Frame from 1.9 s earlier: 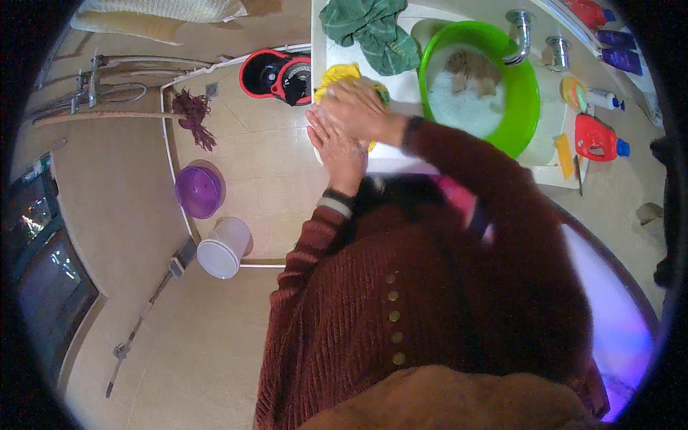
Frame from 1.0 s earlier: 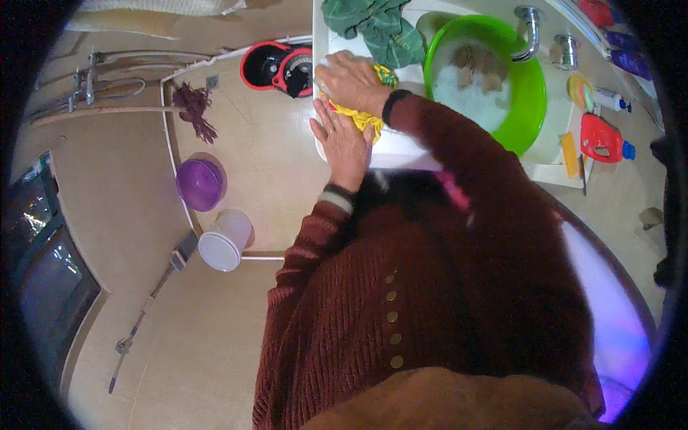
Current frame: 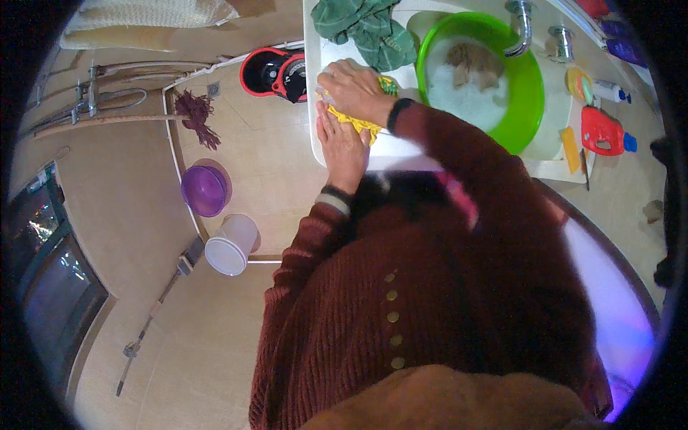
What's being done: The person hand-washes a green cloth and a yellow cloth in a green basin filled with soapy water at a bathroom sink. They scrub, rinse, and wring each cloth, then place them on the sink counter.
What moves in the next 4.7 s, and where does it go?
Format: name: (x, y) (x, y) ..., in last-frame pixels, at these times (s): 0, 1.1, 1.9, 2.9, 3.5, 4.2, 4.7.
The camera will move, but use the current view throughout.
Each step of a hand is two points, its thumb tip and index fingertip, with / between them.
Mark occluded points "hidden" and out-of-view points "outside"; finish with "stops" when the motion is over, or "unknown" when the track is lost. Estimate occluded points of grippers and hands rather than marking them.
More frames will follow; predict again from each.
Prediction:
yellow cloth: (358, 118) (366, 114) (354, 114) (339, 97) (453, 144) (548, 156) (552, 169)
green checked cloth: (365, 28) (365, 28) (365, 28) (371, 26) (382, 60) (361, 50) (365, 75)
left hand: (362, 130)/(343, 107) (366, 128)/(344, 104) (354, 124)/(341, 102) (316, 17)/(317, 10) (319, 100)/(316, 76) (347, 100)/(334, 86) (351, 144)/(333, 123)
right hand: (328, 97)/(325, 84) (354, 140)/(341, 123) (328, 93)/(333, 80) (324, 94)/(315, 76) (459, 145)/(455, 114) (539, 161)/(561, 151) (542, 147)/(562, 135)

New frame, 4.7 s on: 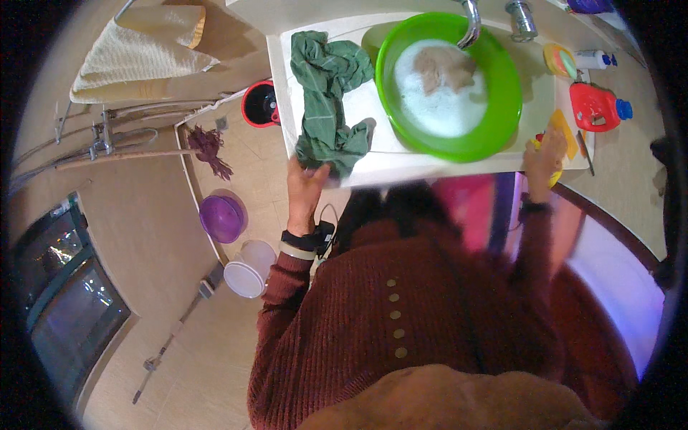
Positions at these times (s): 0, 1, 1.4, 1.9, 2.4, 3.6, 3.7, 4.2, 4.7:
green checked cloth: (328, 99) (347, 123) (349, 127) (327, 121) (347, 122) (308, 107) (305, 103) (277, 99) (333, 126)
left hand: (327, 164)/(311, 147) (347, 139)/(322, 122) (347, 140)/(321, 122) (349, 140)/(321, 122) (346, 138)/(321, 121) (258, 125)/(251, 111) (253, 134)/(243, 117) (214, 152)/(191, 138) (319, 172)/(325, 167)
right hand: (532, 137)/(550, 119) (307, 125)/(308, 113) (303, 128)/(308, 114) (321, 140)/(313, 130) (319, 129)/(318, 117) (322, 70)/(314, 63) (330, 48)/(325, 41) outside (357, 150)/(346, 139)

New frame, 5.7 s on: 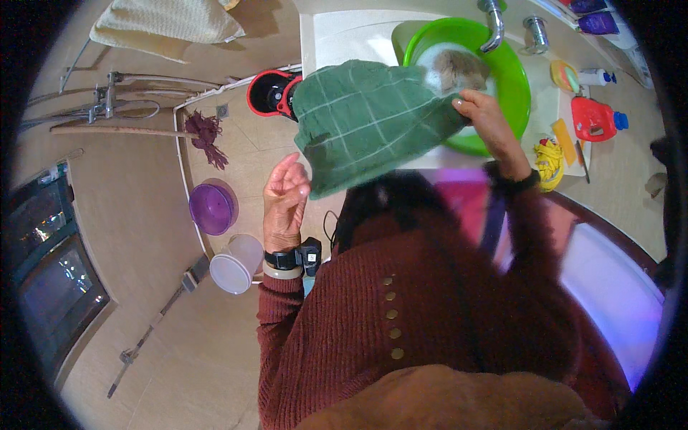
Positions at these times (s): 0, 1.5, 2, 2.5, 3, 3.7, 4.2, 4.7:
green checked cloth: (368, 120) (363, 81) (363, 81) (363, 81) (362, 79) (361, 77) (362, 74) (362, 99)
orange soap bar: (564, 141) (564, 141) (560, 131) (573, 127) (343, 108) (344, 102) (343, 88) (337, 59)
left hand: (307, 190)/(295, 153) (366, 149)/(347, 108) (382, 125)/(373, 88) (371, 148)/(344, 115) (369, 152)/(329, 129) (378, 147)/(337, 126) stops
right hand: (449, 98)/(449, 98) (477, 80)/(480, 78) (558, 141)/(565, 121) (567, 131)/(576, 118) (350, 125)/(337, 99) (356, 111)/(338, 99) (351, 103)/(337, 84) (340, 80)/(328, 57)

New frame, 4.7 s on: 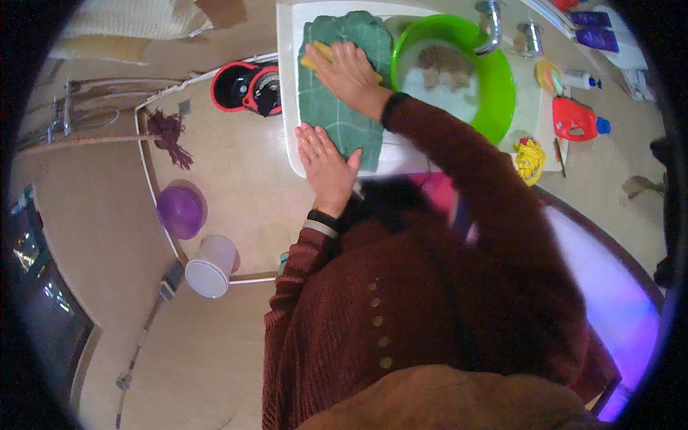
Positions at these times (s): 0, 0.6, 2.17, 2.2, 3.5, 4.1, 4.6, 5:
green checked cloth: (344, 99) (344, 71) (341, 82) (341, 82) (341, 125) (326, 112) (328, 124) (332, 107)
orange soap bar: (323, 58) (331, 89) (540, 143) (541, 142) (542, 155) stops
left hand: (357, 151)/(316, 127) (353, 150)/(315, 126) (344, 151)/(309, 127) (344, 151)/(308, 128) (347, 140)/(325, 128) (353, 139)/(325, 118) (358, 144)/(332, 123) (352, 138)/(322, 118)
right hand: (319, 77)/(307, 53) (326, 103)/(316, 82) (528, 139)/(541, 137) (528, 140)/(542, 137) (316, 122)/(315, 111) (330, 123)/(330, 115) (330, 133)/(329, 125) (318, 106)/(318, 97)

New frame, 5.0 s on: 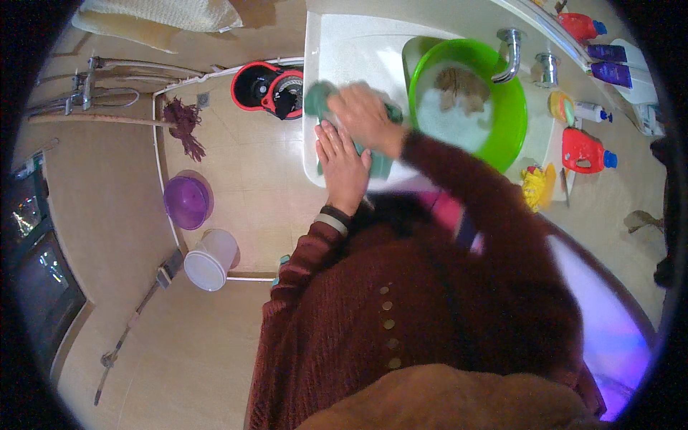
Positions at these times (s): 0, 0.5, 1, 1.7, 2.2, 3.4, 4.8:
green checked cloth: (349, 118) (354, 105) (372, 82) (353, 133) (358, 129) (369, 111) (366, 122)
left hand: (366, 151)/(339, 128) (371, 148)/(338, 126) (365, 151)/(359, 131) (364, 145)/(334, 121) (367, 146)/(339, 122) (362, 145)/(339, 124) (364, 152)/(343, 131)
right hand: (336, 116)/(338, 107) (342, 47)/(357, 49) (403, 37)/(398, 18) (342, 162)/(338, 145) (336, 153)/(336, 137) (321, 117)/(324, 104) (332, 131)/(328, 123)

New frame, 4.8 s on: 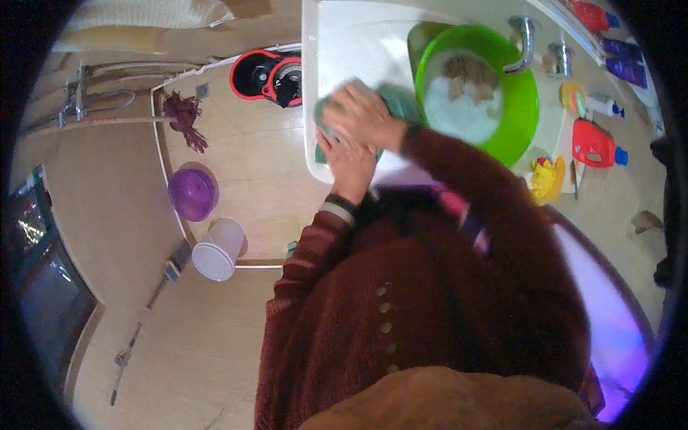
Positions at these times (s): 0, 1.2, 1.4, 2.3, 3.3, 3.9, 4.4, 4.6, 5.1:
green checked cloth: (371, 112) (353, 88) (365, 114) (355, 96) (362, 109) (307, 124) (347, 73) (357, 81) (373, 94)
left hand: (369, 143)/(347, 122) (370, 132)/(336, 110) (371, 136)/(346, 111) (369, 132)/(337, 110) (215, 149)/(212, 141) (224, 204)/(199, 185) (354, 131)/(328, 96) (351, 133)/(317, 105) (358, 125)/(324, 100)
right hand: (335, 124)/(331, 116) (315, 45)/(314, 25) (338, 123)/(333, 106) (326, 48)/(325, 35) (505, 58)/(500, 51) (361, 102)/(346, 93) (424, 25)/(399, 17) (375, 15)/outside (344, 116)/(335, 104)

